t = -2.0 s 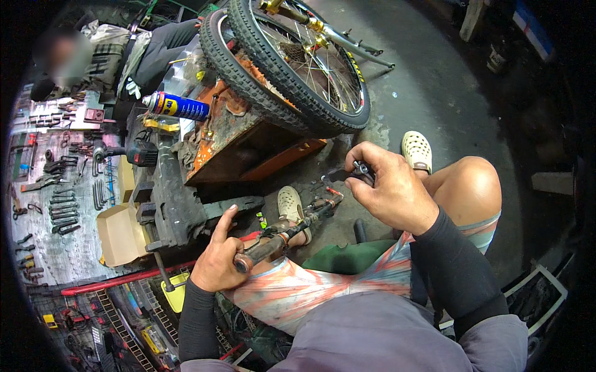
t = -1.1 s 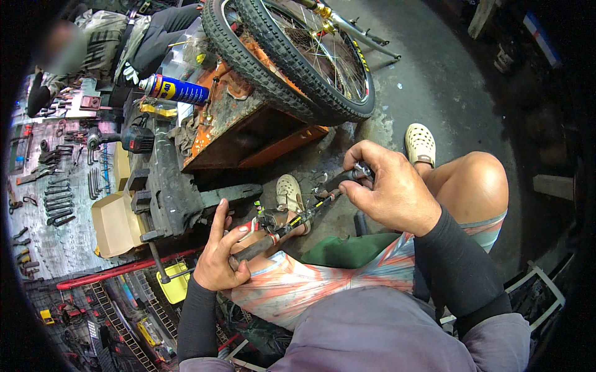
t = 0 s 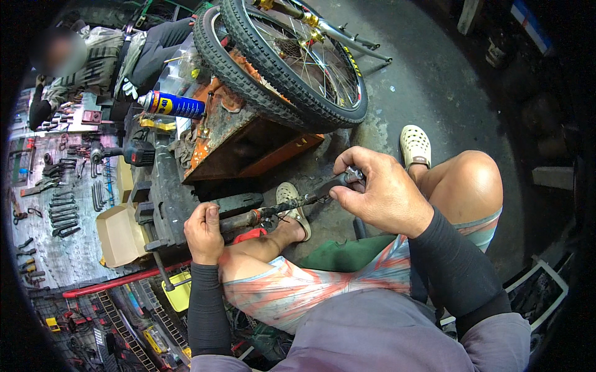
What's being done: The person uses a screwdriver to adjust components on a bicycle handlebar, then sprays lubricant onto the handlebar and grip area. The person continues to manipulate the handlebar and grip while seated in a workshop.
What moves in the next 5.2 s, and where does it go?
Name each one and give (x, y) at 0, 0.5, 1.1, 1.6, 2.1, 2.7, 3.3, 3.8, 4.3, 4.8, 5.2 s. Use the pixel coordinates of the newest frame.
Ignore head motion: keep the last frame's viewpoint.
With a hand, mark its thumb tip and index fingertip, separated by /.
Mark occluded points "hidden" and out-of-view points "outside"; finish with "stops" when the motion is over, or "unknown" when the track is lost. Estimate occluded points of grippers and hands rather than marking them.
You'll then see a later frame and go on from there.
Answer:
bicycle handlebar with grips and levers: (281, 207) (277, 199) (275, 197) (268, 208) (270, 205) (271, 203) (269, 205) (274, 207) (273, 217) (280, 225) (276, 223)
black-handled screwdriver: (332, 183) (330, 183) (328, 182) (320, 175) stops
left hand: (214, 204)/(214, 209) (199, 192)/(209, 203) (197, 194)/(213, 204) (174, 214)/(217, 216) (171, 212)/(214, 214) (172, 211)/(210, 216) (175, 209)/(210, 218) (186, 209)/(213, 219) (222, 229)/(229, 233) (234, 249)/(239, 249) (230, 240)/(236, 242)
right hand: (336, 190)/(340, 172) (337, 189)/(340, 170) (333, 179)/(337, 172) (348, 147)/(342, 153) (349, 147)/(343, 152) (348, 146)/(341, 152) (347, 147)/(340, 154) (351, 145)/(343, 153) (359, 141)/(351, 151) (359, 143)/(350, 152) (358, 146)/(345, 153)

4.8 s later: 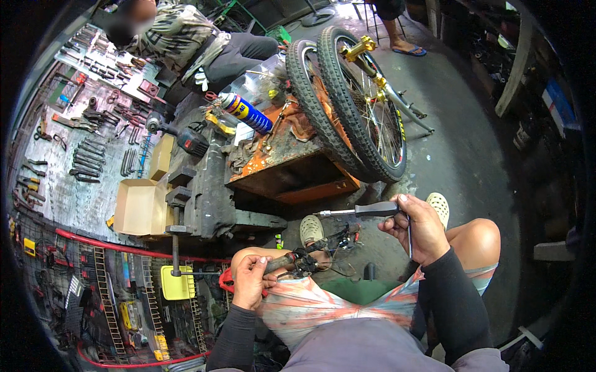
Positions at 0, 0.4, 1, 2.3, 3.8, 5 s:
bicycle handlebar with grips and levers: (309, 249) (307, 245) (308, 244) (308, 246) (307, 244) (306, 238)
black-handled screwdriver: (365, 210) (364, 210) (321, 256) (326, 264) (353, 220) (349, 224)
left hand: (261, 257)/(264, 259) (261, 247)/(265, 252) (246, 246)/(253, 250) (259, 255)/(261, 257) (253, 251)/(254, 253) (252, 238)/(253, 240)
right hand: (401, 195)/(393, 200) (401, 197)/(388, 200) (341, 257)/(335, 252) (339, 268)/(331, 267) (365, 228)/(361, 219) (360, 234)/(358, 220)

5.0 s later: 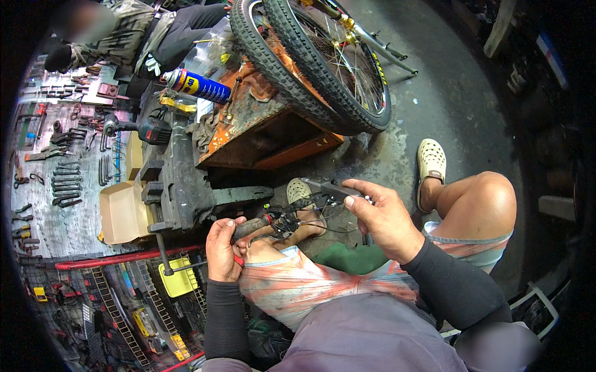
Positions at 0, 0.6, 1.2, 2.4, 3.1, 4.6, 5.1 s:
bicycle handlebar with grips and levers: (289, 209) (324, 213) (325, 213) (314, 198) (310, 192) stops
black-handled screwdriver: (332, 190) (343, 174) (341, 175) (343, 171) (343, 176) (340, 193) (347, 191)
left hand: (230, 222)/(232, 223) (274, 252)/(282, 242) (269, 254)/(280, 239) (254, 225)/(259, 210) (249, 215)/(256, 202) (260, 215)/(266, 202) (269, 209)/(274, 196)
right hand: (346, 201)/(343, 183) (352, 185)/(349, 168) (352, 186)/(348, 169) (355, 183)/(350, 166) (356, 187)/(351, 173) (350, 201)/(345, 194) (366, 179)/(362, 187)

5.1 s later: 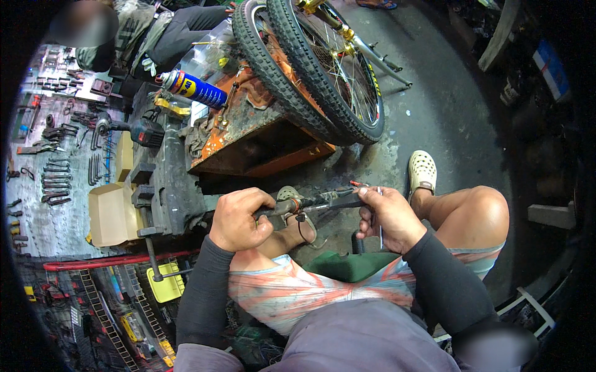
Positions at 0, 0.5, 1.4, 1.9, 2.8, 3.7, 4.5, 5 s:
bicycle handlebar with grips and levers: (305, 202) (305, 210) (306, 234) (306, 237) (305, 236) (305, 247) stops
black-handled screwdriver: (341, 202) (348, 195) (347, 202) (344, 205) (333, 223) (359, 175) (354, 182) (338, 185)
left hand: (263, 218)/(268, 206) (267, 228)/(264, 217) (264, 270)/(264, 258) (267, 274)/(266, 260) (293, 238)/(292, 227) (247, 111)/(247, 110) (226, 127)/(220, 125) (263, 183)/(267, 179)
right hand: (360, 190)/(356, 198) (360, 195)/(355, 186) (359, 205)/(353, 194) (358, 209)/(354, 197) (351, 216)/(340, 211) (393, 162)/(382, 162) (380, 186)/(374, 168) (367, 195)/(362, 172)

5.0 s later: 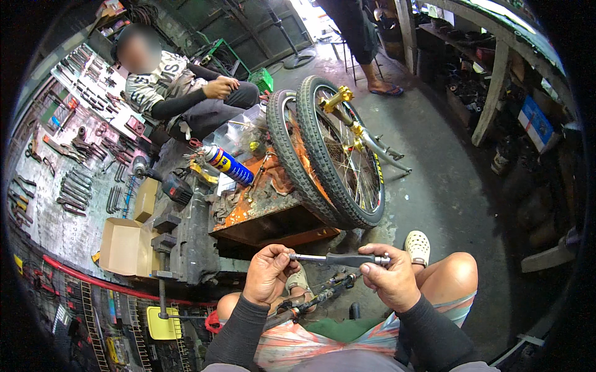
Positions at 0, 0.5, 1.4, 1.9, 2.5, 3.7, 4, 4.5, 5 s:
bicycle handlebar with grips and levers: (312, 302) (312, 302) (303, 284) (316, 260) (316, 264) (314, 266) (315, 265) (312, 265) (303, 262)
black-handled screwdriver: (339, 259) (336, 273) (335, 260) (342, 268) (342, 270) (340, 272) (339, 271) (337, 280) (334, 274)
left hand: (281, 254)/(284, 251) (283, 266)/(282, 263) (266, 289)/(265, 279) (275, 250)/(276, 243) (275, 264)/(277, 259) (271, 272)/(277, 266) (274, 273)/(280, 266) (271, 271)/(276, 263) (273, 255)/(267, 257)
right hand: (360, 267)/(357, 251) (352, 286)/(347, 264) (358, 264)/(346, 254) (358, 266)/(350, 264) (359, 268)/(352, 265) (357, 267)/(349, 267) (356, 265)/(348, 265) (345, 281)/(339, 269) (343, 282)/(342, 272)

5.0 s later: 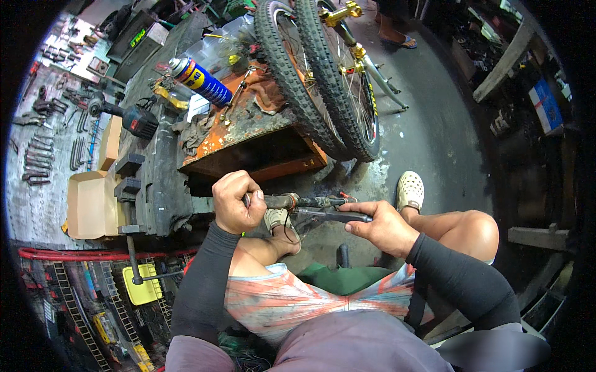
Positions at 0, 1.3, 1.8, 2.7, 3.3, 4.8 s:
bicycle handlebar with grips and levers: (303, 202) (294, 200) (298, 199) (298, 196) (296, 184) (308, 194)
black-handled screwdriver: (333, 216) (330, 203) (330, 205) (327, 200) (329, 186) (358, 185)
left hand: (260, 192)/(251, 195) (251, 191)/(245, 194) (255, 191)/(248, 194) (251, 187)/(243, 190) (244, 175)/(237, 179) (288, 174)/(277, 177)
right hand: (347, 227)/(342, 214) (346, 195)/(344, 191) (341, 195)/(340, 204) (339, 191)/(337, 199) (335, 184)/(336, 188) (371, 179)/(381, 170)

